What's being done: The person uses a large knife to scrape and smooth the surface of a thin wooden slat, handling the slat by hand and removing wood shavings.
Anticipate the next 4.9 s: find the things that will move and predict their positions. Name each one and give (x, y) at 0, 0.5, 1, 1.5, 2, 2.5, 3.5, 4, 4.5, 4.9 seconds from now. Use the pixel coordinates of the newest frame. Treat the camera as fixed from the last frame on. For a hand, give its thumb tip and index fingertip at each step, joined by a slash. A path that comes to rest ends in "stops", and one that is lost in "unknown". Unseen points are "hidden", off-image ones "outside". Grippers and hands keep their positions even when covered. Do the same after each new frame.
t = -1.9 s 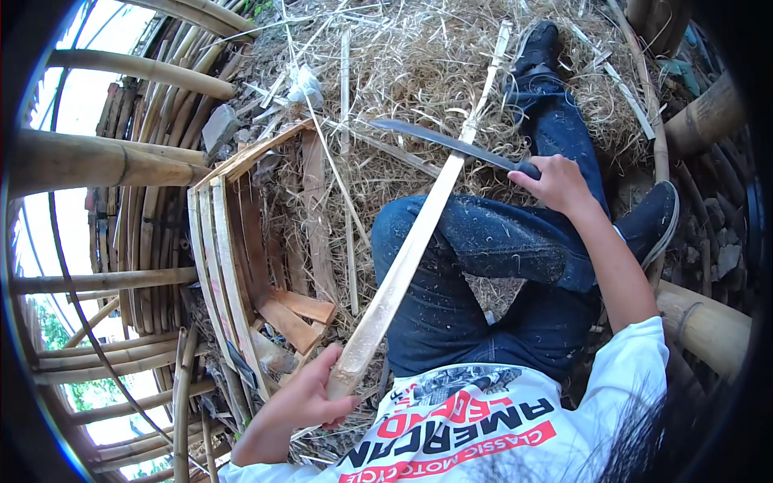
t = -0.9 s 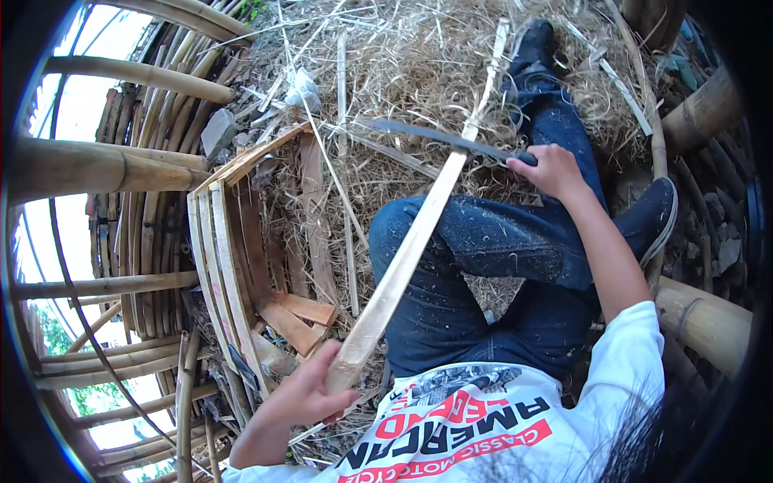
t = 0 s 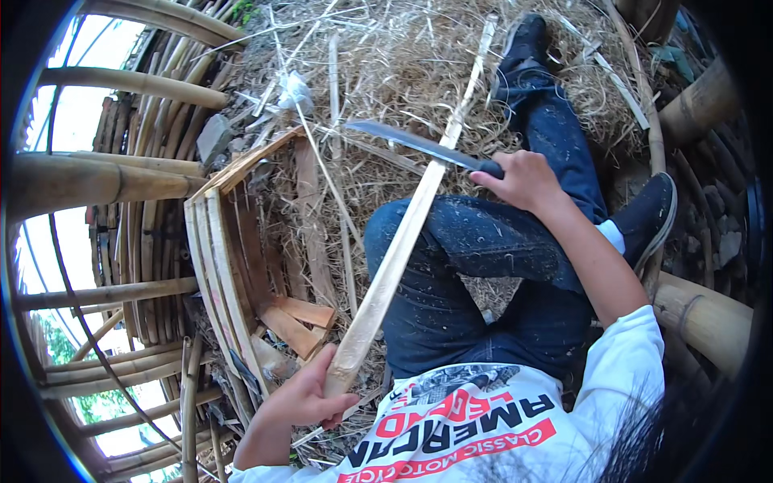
large knife with black handle: (432, 149) (414, 149) (412, 154) (418, 157) (452, 119) (457, 117) (448, 130) (449, 117) (449, 135) (452, 123)
thin bamboo slat: (415, 216) (411, 212) (407, 215) (416, 204) (437, 169) (445, 163) (436, 172) stops
left hand: (359, 395)/(350, 355) (360, 395)/(354, 353) (349, 395)/(341, 351) (351, 389)/(343, 345) (370, 348)/(355, 320) (385, 336)/(367, 311) (375, 341)/(358, 313) (370, 348)/(353, 321) stops
right hand: (473, 173)/(502, 172) (469, 171)/(492, 166) (472, 168)/(497, 163) (484, 164)/(509, 154) (493, 148)/(521, 145) (495, 145)/(521, 137) (511, 174)/(514, 167) (513, 163)/(517, 155) (518, 177)/(519, 168) (517, 167)/(520, 158)

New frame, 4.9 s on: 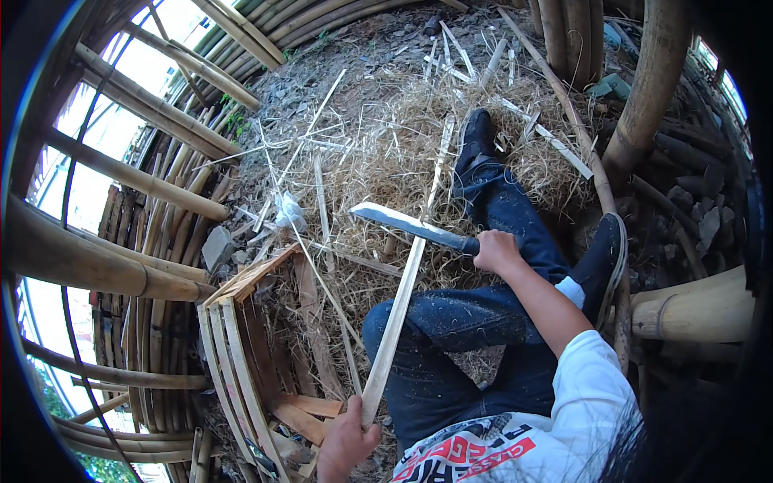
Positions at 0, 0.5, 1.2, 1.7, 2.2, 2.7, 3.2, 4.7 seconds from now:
large knife with black handle: (422, 229) (425, 212) (407, 248) (401, 257) (421, 224) (426, 222) (426, 217) (405, 267)
thin bamboo slat: (408, 278) (406, 275) (402, 276) (406, 276) (412, 273) (417, 271) (410, 269) (406, 305)
left hand: (377, 424)/(359, 400) (379, 417)/(359, 400) (371, 421)/(353, 403) (371, 422)/(355, 403) (370, 423)/(355, 403) (375, 424)/(362, 404) (385, 411)/(375, 393) (407, 401)/(399, 390)
right hand: (482, 254)/(484, 245) (478, 246)/(484, 237) (447, 267)/(470, 257) (446, 272)/(468, 261) (454, 245)/(479, 242) (455, 249)/(477, 245) (462, 250)/(480, 244) (464, 297)/(464, 282)

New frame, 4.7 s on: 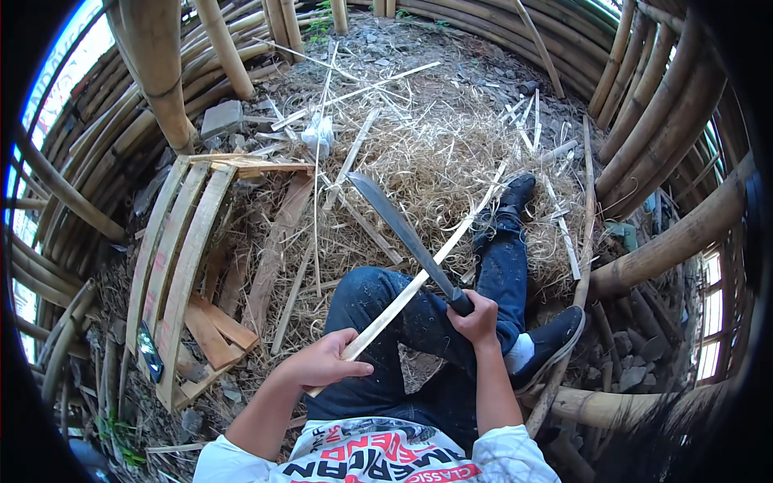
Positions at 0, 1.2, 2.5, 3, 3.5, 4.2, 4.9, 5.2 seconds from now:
large knife with black handle: (417, 248) (361, 294) (447, 230) (405, 234) (317, 316) (440, 242) (459, 214) (424, 220)
thin bamboo slat: (420, 278) (434, 277) (438, 274) (440, 264) (427, 272) (442, 288) (445, 271) (438, 277)
left hand: (373, 367)/(362, 353) (360, 384)/(365, 348) (345, 408)/(352, 380) (356, 382)/(363, 355) (344, 370)/(364, 350) (373, 400)/(376, 374) (358, 394)/(364, 368) (369, 382)/(382, 364)
right hand: (451, 302)/(458, 290) (421, 350)/(426, 347) (474, 279)/(480, 277) (445, 296)/(449, 289) (400, 360)/(407, 350) (481, 293)/(486, 287) (480, 266)/(483, 263) (462, 279)/(464, 270)

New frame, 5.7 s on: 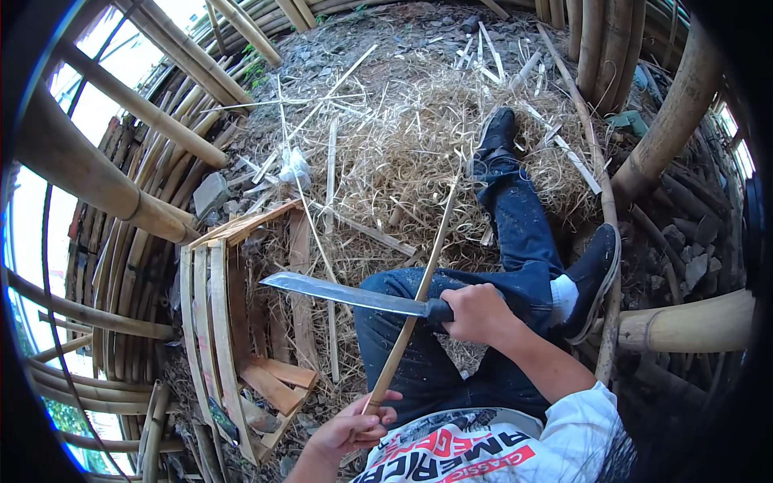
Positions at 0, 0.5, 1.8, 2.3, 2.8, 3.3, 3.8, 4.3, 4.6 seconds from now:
large knife with black handle: (368, 299) (355, 366) (407, 254) (363, 351) (376, 311) (394, 276) (361, 343) (364, 330) (383, 302)
thin bamboo slat: (429, 269) (430, 281) (434, 270) (443, 262) (442, 265) (442, 264) (442, 263) (431, 262) (430, 265)
left hand: (374, 415)/(397, 390) (407, 422)/(411, 395) (394, 389)/(395, 395) (409, 392)/(403, 388) (400, 403)/(397, 389) (392, 416)/(392, 398) (404, 405)/(403, 388) (395, 406)/(398, 387) (396, 407)/(398, 388)
right hand: (447, 316)/(451, 306) (443, 374)/(452, 356) (476, 290)/(481, 282) (450, 362)/(455, 352) (466, 336)/(471, 327) (469, 312)/(475, 303) (458, 358)/(462, 346) (461, 337)/(466, 327) (474, 319)/(480, 307)

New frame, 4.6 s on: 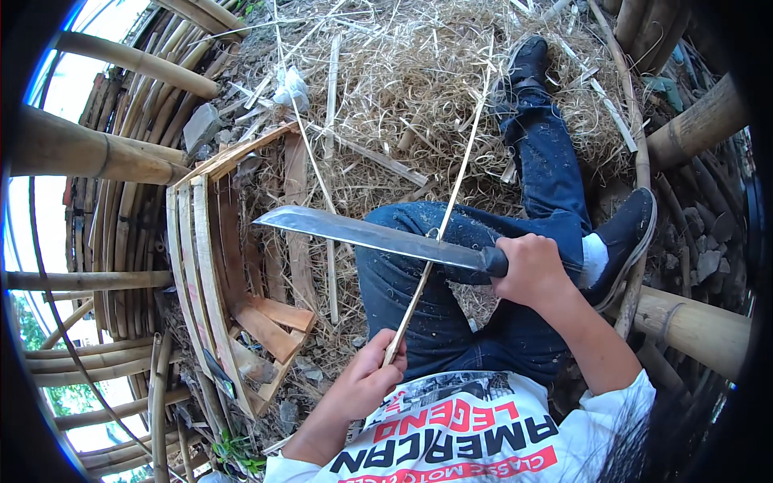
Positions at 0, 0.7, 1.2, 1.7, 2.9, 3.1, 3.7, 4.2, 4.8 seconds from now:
large knife with black handle: (393, 240) (460, 143) (439, 147) (468, 126) (403, 245) (401, 231) (442, 166) (473, 129) (381, 274)
left hand: (402, 372)/(405, 349) (398, 376)/(401, 356) (382, 379)/(389, 358) (390, 379)/(387, 352) (411, 376)/(411, 344) (411, 371)/(407, 342) (408, 385)/(402, 357) (405, 390)/(402, 358) (421, 376)/(422, 331)
right hand: (497, 270)/(505, 257) (527, 199)/(532, 193) (515, 194)/(519, 185) (523, 177)/(527, 174) (503, 265)/(508, 256) (504, 255)/(507, 247) (517, 205)/(522, 197) (527, 180)/(533, 177) (489, 294)/(494, 282)

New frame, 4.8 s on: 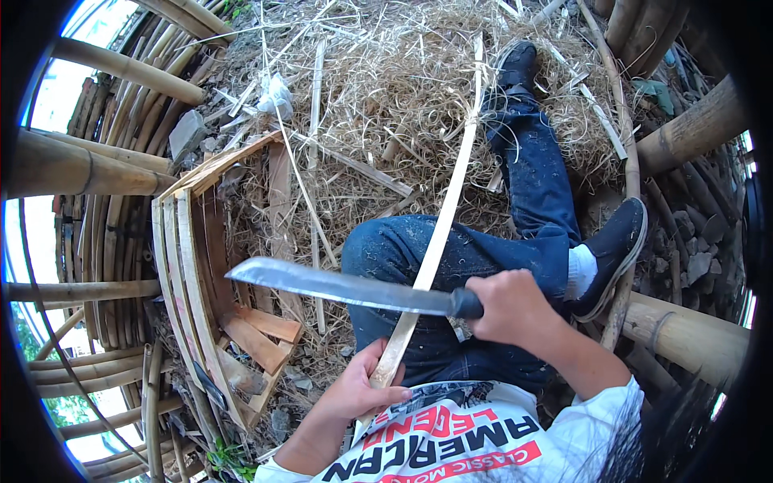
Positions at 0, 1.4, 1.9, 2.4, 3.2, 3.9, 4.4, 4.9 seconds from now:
large knife with black handle: (362, 291) (377, 280) (444, 186) (444, 154) (426, 154) (340, 338) (361, 298) (403, 209)
thin bamboo slat: (446, 217) (440, 217) (447, 234) (441, 228) (429, 239) (431, 229) (430, 228) (425, 233)
left hand: (405, 392)/(405, 347) (398, 388)/(406, 348) (397, 410)/(408, 357) (386, 413)/(397, 368) (374, 395)/(390, 368) (379, 395)/(403, 366) (408, 407)/(408, 362) (401, 421)/(405, 374)
right hand: (472, 309)/(477, 297) (487, 299)/(492, 281) (520, 224)/(524, 217) (512, 194)/(516, 187) (490, 215)/(495, 208) (412, 361)/(453, 341) (436, 318)/(475, 304) (462, 235)/(498, 235)

